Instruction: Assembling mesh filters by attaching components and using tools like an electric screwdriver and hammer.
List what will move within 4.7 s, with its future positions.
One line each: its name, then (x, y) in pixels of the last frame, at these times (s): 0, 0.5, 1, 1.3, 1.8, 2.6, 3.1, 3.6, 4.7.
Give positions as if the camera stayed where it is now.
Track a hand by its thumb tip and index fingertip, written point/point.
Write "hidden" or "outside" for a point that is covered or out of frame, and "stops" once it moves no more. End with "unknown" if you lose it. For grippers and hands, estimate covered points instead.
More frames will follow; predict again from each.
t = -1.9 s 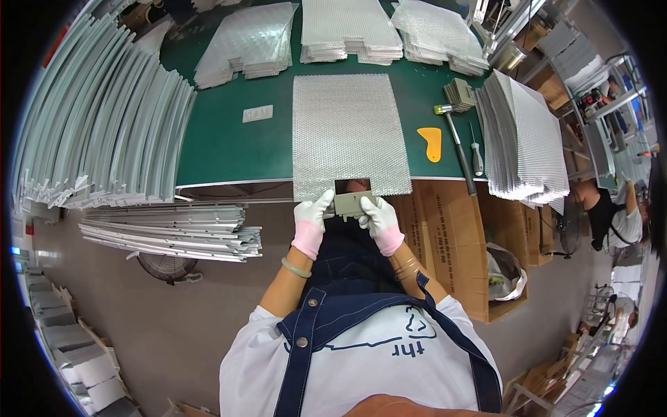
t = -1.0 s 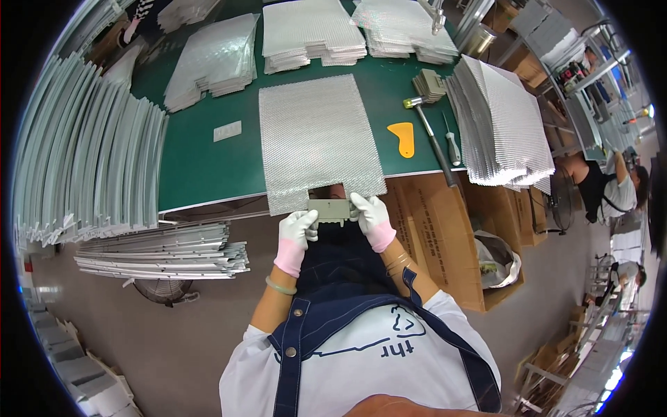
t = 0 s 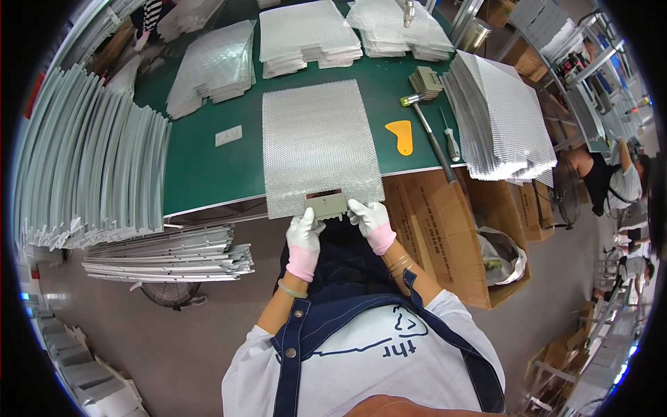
silver notched mesh sheet: (321, 145) (321, 149) (302, 153) (301, 146) stops
grey-green plastic latch: (326, 205) (325, 205) (300, 213) (300, 212) (301, 214) (300, 213) (300, 212) (306, 210) (311, 203)
left hand: (308, 210)/(312, 213) (324, 205)/(331, 200) (300, 208)/(306, 204) (303, 208)/(300, 198) (305, 210)/(300, 200) (301, 207)/(303, 200) (300, 206)/(304, 201) (306, 205)/(311, 198) (262, 204)/(269, 209)
right hand: (350, 202)/(348, 211) (350, 207)/(348, 216) (332, 252)/(327, 254) (301, 189)/(295, 173) (294, 199)/(280, 175) stops

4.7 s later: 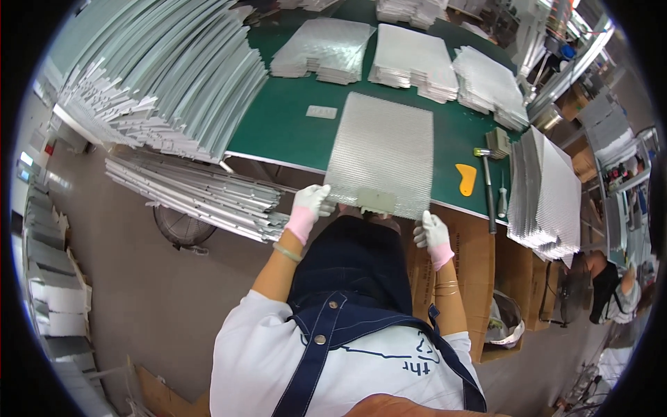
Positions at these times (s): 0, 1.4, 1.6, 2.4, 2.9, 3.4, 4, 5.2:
bendable aluminium frame strip: hidden (289, 215) (313, 238) (416, 242) (427, 269) (433, 258) (417, 275) (413, 268)
left hand: (328, 184)/(329, 192) (248, 189)/(250, 195) (238, 190)/(248, 187) (216, 218)/(224, 212) (341, 198)/(343, 192) (315, 237)/(319, 234) (369, 226)/(362, 203) (413, 195)/(410, 198)
right hand: (426, 209)/(420, 224) (374, 244)/(374, 239) (419, 248)/(415, 246) (509, 215)/(497, 202) (440, 216)/(429, 220) (454, 159)/(447, 166) (434, 210)/(427, 202) (427, 214)/(420, 208)

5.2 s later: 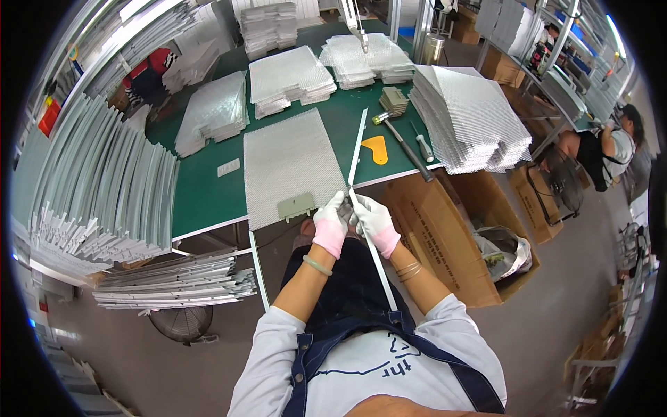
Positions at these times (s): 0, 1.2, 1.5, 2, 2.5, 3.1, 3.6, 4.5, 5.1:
silver notched mesh sheet: (293, 167) (293, 167) (293, 167) (293, 167) (293, 167) (293, 167) (300, 176) (306, 182) (305, 187)
grey-green plastic latch: (296, 205) (296, 205) (296, 205) (296, 205) (296, 205) (296, 205) (309, 217) (312, 225) (313, 231)
bendable aluminium frame strip: (375, 255) (379, 249) (376, 251) (378, 249) (381, 250) (389, 254) stops
left hand: (338, 193)/(338, 196) (252, 237)/(258, 234) (250, 234)/(255, 227) (259, 221)/(261, 226) (264, 224)/(267, 229) (270, 226)/(269, 230) (271, 236)/(271, 239) (269, 234)/(272, 237) (268, 233)/(272, 230)

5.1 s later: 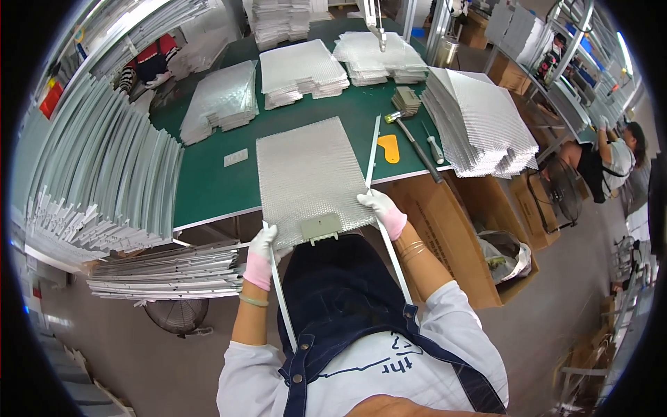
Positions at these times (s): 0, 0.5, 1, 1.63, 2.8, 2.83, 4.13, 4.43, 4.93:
silver notched mesh sheet: (312, 180) (306, 188) (305, 194) (319, 227) (321, 227) (318, 218) (305, 116) (326, 222) (315, 182)
grey-green plastic latch: (320, 226) (319, 233) (320, 241) (332, 283) (346, 311) (344, 305) (310, 153) (309, 165) (307, 158)
bendable aluminium frame strip: (393, 255) (390, 256) (390, 254) (389, 260) (401, 230) (403, 225) (375, 113) (400, 201) (405, 160)
left hand: (273, 227)/(277, 224) (270, 237)/(275, 236) (267, 230)/(273, 232) (279, 253)/(286, 251) (275, 249)/(276, 241) (267, 237)/(268, 229) (254, 136)/(252, 129) (271, 215)/(281, 203) (262, 185)/(267, 176)
right hand: (356, 195)/(350, 192) (355, 196)/(353, 197) (359, 191)/(346, 194) (364, 230)/(353, 224) (383, 219)/(372, 205) (384, 211)/(374, 193) (361, 116)/(358, 103) (374, 196)/(361, 182) (364, 165)/(356, 152)

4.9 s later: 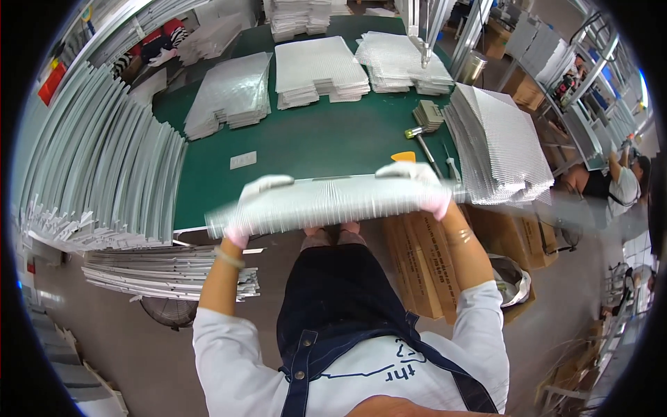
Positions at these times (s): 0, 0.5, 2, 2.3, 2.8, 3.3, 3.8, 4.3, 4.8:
silver notched mesh sheet: (333, 200) (334, 119) (337, 126) (336, 114) (332, 111) (333, 117) (339, 116) (342, 130) (355, 261)
grey-green plastic latch: (333, 181) (333, 173) (336, 174) (334, 173) (331, 172) (333, 173) (338, 171) (345, 193) (361, 323)
bendable aluminium frame strip: (429, 188) (409, 130) (420, 135) (410, 124) (405, 118) (407, 126) (411, 129) (417, 148) (418, 268)
left hand: (276, 196)/(282, 185) (273, 116)/(271, 105) (293, 180)/(290, 173) (292, 179)/(289, 172) (292, 174)/(287, 164) (282, 129)/(278, 118) (272, 108)/(269, 95) (277, 117)/(275, 100) (293, 199)/(303, 195)
right hand: (387, 187)/(379, 172) (382, 143)/(379, 134) (387, 155)/(385, 146) (381, 138)/(380, 131) (379, 136)/(377, 126) (378, 141)/(374, 131) (400, 123)/(399, 104) (422, 89)/(428, 93) (413, 198)/(411, 208)

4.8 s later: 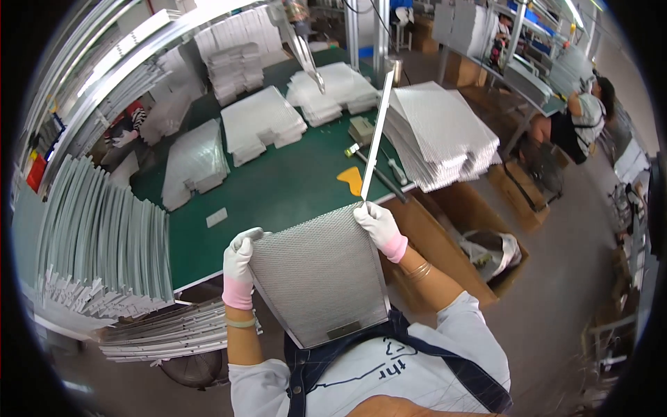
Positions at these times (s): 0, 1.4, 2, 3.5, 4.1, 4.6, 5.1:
silver notched mesh sheet: (321, 276) (337, 281) (337, 280) (332, 283) stops
bendable aluminium frame strip: (379, 266) (389, 273) (392, 271) (386, 276) stops
left hand: (252, 238)/(261, 234) (278, 236)/(286, 234) (280, 219)/(292, 220) (281, 250)/(263, 231) (281, 251)/(265, 231) (282, 243)/(279, 227) (283, 253)/(279, 228)
right hand: (355, 208)/(358, 217) (358, 219)/(364, 218) (363, 225)/(364, 219) (325, 233)/(335, 232) (326, 235)/(335, 233) (328, 233)/(337, 230) (310, 238)/(302, 231)

